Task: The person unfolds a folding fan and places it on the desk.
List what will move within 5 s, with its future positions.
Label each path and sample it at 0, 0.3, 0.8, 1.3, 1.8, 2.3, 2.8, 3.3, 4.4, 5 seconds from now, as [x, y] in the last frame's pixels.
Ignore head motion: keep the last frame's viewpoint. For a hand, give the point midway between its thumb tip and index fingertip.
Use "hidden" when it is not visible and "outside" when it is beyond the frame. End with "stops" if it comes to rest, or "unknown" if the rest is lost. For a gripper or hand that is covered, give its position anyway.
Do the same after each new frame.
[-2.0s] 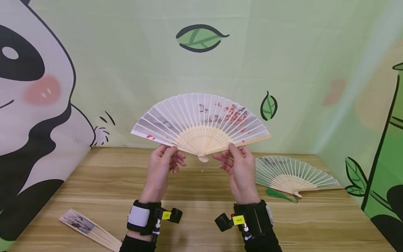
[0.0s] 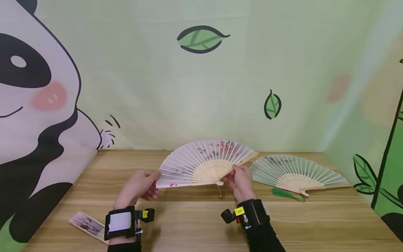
white folding fan with red blossoms: [208, 161] [203, 172] [205, 179] [211, 179] [208, 191] stops
folding fan with birds and pink flowers: [96, 229] [96, 229] [96, 229] [96, 229] [96, 229] [96, 229] [96, 229] [95, 236] [117, 200] [186, 162]
left hand: [162, 175] [164, 187] [167, 195] [169, 192] [169, 175] [131, 187] [88, 210] [94, 222] [123, 194] [185, 172]
right hand: [228, 163] [225, 170] [228, 171] [234, 168] [223, 156] [177, 169] [128, 197] [119, 232] [136, 207] [182, 180]

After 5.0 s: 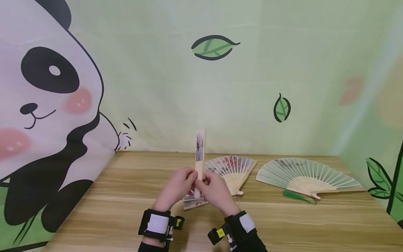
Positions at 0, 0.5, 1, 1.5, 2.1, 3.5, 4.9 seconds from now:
folding fan with birds and pink flowers: [200, 160] [225, 147] [222, 147] [227, 146] [235, 147] [228, 140] [235, 143]
left hand: [197, 172] [217, 161] [214, 161] [218, 160] [220, 160] [215, 160] [213, 157]
right hand: [194, 179] [217, 161] [216, 158] [220, 155] [224, 156] [227, 152] [234, 154]

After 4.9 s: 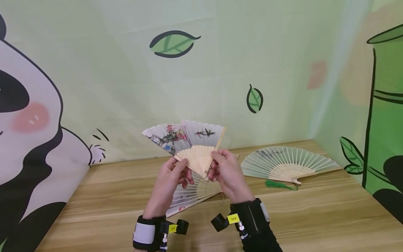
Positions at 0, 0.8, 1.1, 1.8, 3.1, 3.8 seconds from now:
folding fan with birds and pink flowers: [191, 143] [192, 141] [191, 139] [192, 137] [193, 131] [193, 131]
left hand: [188, 159] [191, 163] [188, 163] [185, 158] [180, 155] [179, 155]
right hand: [209, 152] [218, 149] stops

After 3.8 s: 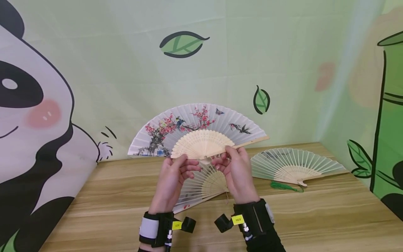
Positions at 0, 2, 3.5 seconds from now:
folding fan with birds and pink flowers: [200, 130] [164, 149] hidden
left hand: [186, 154] [118, 168] unknown
right hand: [223, 145] [183, 158] unknown

